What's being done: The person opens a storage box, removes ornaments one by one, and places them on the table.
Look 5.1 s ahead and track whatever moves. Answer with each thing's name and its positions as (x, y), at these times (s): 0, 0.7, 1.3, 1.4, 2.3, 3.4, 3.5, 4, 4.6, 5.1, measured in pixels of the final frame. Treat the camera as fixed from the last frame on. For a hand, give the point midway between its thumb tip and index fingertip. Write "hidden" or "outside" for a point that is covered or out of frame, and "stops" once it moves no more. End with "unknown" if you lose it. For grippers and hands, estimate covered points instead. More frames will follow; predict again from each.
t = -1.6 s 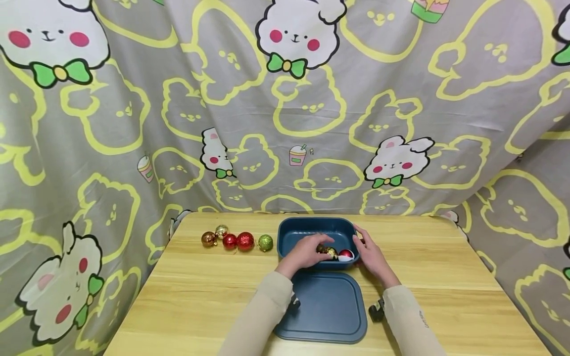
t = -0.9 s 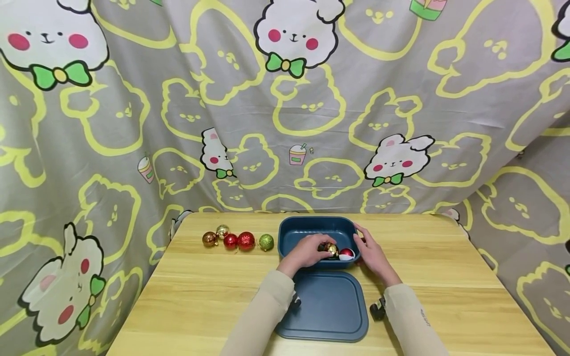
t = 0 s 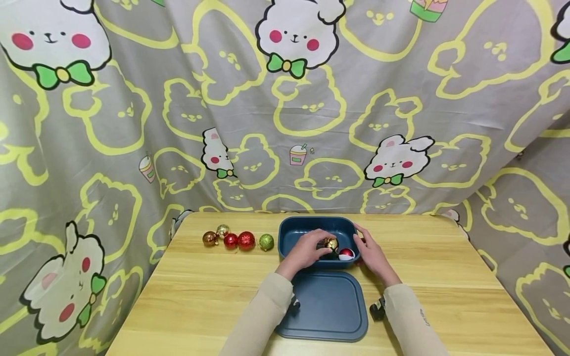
shiny gold ball ornament: (331, 244) (329, 236) (312, 232) (308, 233) (272, 237) (264, 253) stops
left hand: (336, 245) (332, 237) (314, 234) (310, 234) (273, 238) (265, 254) stops

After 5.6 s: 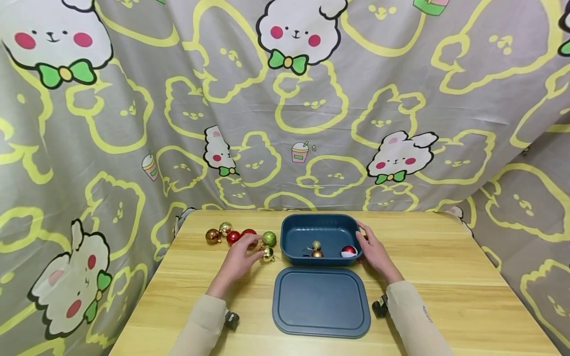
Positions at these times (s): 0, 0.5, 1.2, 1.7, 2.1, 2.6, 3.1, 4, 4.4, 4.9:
red and white ball ornament: (349, 252) (349, 252) (349, 252) (349, 252) (349, 252) (349, 252) (348, 249) (344, 236) (330, 230) (302, 226)
left hand: (264, 246) (287, 239) (333, 245) (353, 247) (355, 250) (354, 252) (353, 250) (348, 236) (332, 230) (304, 226)

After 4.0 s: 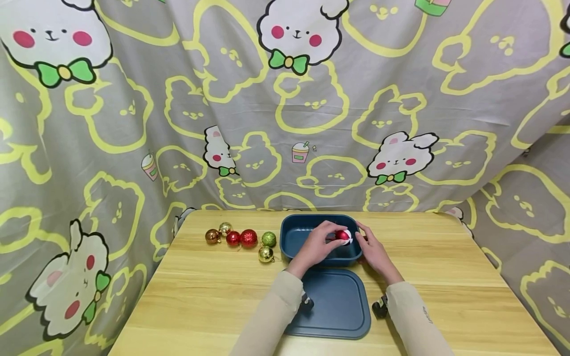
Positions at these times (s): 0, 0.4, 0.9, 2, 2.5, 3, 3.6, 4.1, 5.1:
red and white ball ornament: (344, 236) (330, 230) (302, 227) (252, 241) (246, 245) (245, 250) (246, 253) (244, 254) hidden
left hand: (348, 237) (333, 231) (304, 227) (254, 241) (246, 247) (246, 251) (247, 254) (246, 254) (287, 240)

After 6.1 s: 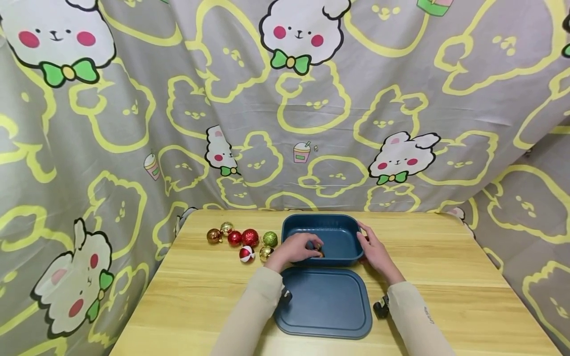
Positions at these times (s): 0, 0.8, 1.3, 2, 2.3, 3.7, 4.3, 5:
small orange-gold ball ornament: (319, 255) (324, 254) (325, 252) (326, 239) (326, 237) (304, 233) (289, 233) (262, 237)
left hand: (323, 252) (328, 257) (329, 254) (330, 241) (329, 238) (305, 233) (291, 233) (263, 238)

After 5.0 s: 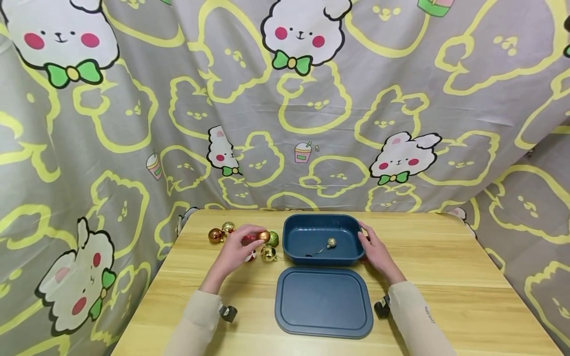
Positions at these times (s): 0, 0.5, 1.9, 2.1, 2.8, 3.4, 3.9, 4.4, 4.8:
small orange-gold ball ornament: (264, 236) (246, 240) (232, 250) (234, 250) (234, 253) stops
left hand: (265, 237) (247, 242) (232, 251) (232, 251) (234, 253) (231, 254) (231, 254) (229, 243) (263, 233)

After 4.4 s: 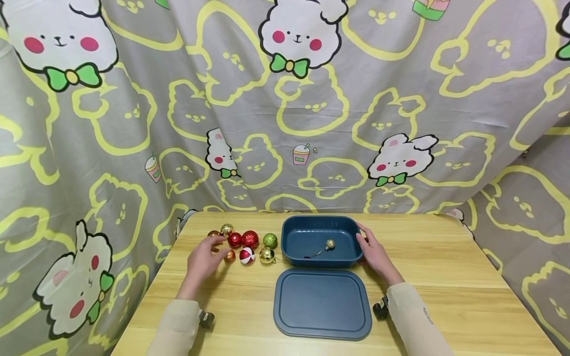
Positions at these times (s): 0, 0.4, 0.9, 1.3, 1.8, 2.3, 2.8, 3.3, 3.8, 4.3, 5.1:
small glittery gold ball ornament: (330, 244) (330, 244) (330, 244) (330, 244) (330, 244) (335, 253) (336, 254) (336, 246) (334, 238) (331, 235) (314, 231)
left hand: (227, 245) (262, 234) (311, 233) (332, 239) (341, 248) (339, 254) (339, 256) (340, 249) (337, 240) (335, 237) (316, 234)

